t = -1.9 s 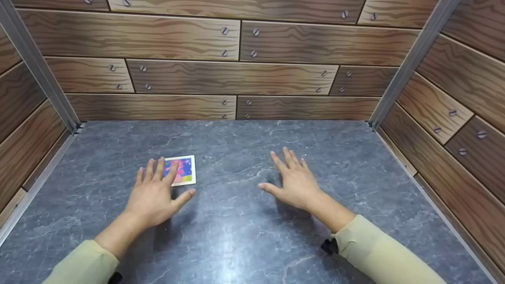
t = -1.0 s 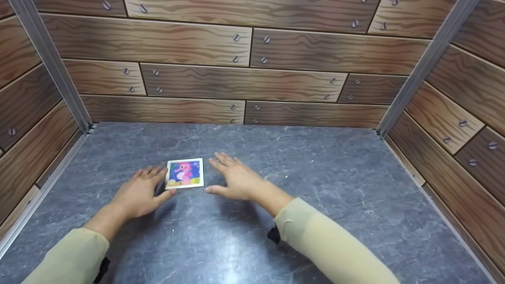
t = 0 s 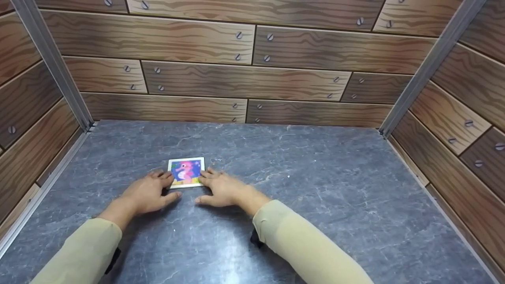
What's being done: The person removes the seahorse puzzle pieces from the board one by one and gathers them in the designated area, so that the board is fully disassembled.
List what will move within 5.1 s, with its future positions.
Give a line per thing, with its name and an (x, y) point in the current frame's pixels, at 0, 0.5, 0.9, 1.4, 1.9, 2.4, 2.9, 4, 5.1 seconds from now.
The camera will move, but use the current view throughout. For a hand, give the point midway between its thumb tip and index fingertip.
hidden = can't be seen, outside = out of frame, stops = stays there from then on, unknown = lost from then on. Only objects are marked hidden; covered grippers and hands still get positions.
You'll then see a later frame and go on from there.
square wooden seahorse puzzle board: (186, 173) (189, 174) (202, 181) (215, 188) (225, 193) (233, 198) (244, 203) (263, 215) (263, 215)
left hand: (188, 186) (190, 188) (202, 197) (216, 206) (225, 213) (234, 218) (244, 223) (258, 234) (258, 232)
right hand: (206, 190) (210, 190) (224, 196) (240, 204) (249, 210) (258, 215) (269, 221) (289, 235) (274, 203)

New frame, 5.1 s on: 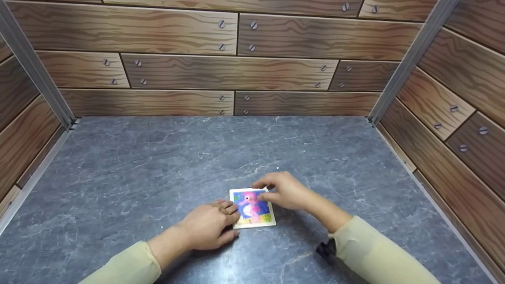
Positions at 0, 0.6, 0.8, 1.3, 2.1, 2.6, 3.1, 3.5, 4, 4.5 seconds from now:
right hand: (263, 195) (248, 199) stops

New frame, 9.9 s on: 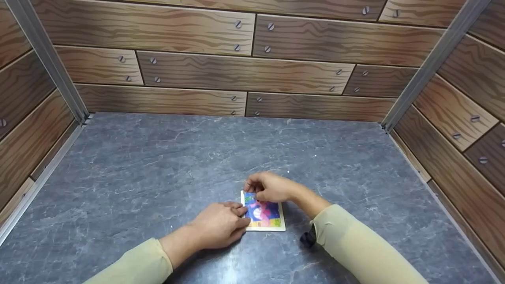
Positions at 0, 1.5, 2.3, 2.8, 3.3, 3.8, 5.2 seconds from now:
blue-green corner puzzle piece: (249, 197) (253, 194) (256, 190) (274, 178) (285, 176) stops
right hand: (259, 198) (262, 193) (265, 192) (284, 179) (294, 177) (294, 177) (282, 180)

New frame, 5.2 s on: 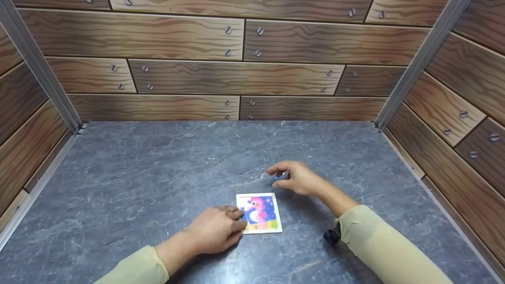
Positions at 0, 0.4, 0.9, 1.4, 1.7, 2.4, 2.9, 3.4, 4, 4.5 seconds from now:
right hand: (277, 182) (266, 191) (262, 200) (261, 203) (261, 203) (261, 204) (261, 205) (261, 205) (261, 204) (265, 203)

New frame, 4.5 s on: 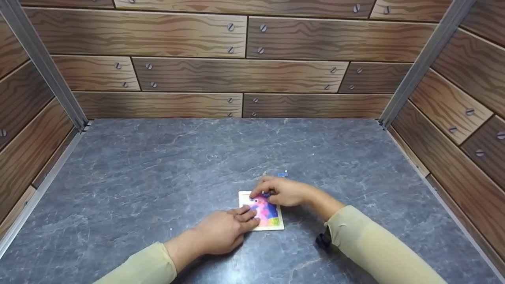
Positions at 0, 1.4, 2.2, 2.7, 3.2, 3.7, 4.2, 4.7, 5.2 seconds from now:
pink seahorse head puzzle piece: (259, 200) (259, 200) (259, 199) (259, 199) (259, 198) (259, 196) (267, 185) (277, 180) (290, 177)
left hand: (261, 228) (262, 227) (270, 225) (270, 226) (270, 225) (270, 225) (269, 225) (272, 224) (262, 220)
right hand: (267, 201) (267, 198) (268, 199) (268, 197) (267, 200) (269, 196) (277, 186) (287, 182) (298, 178)

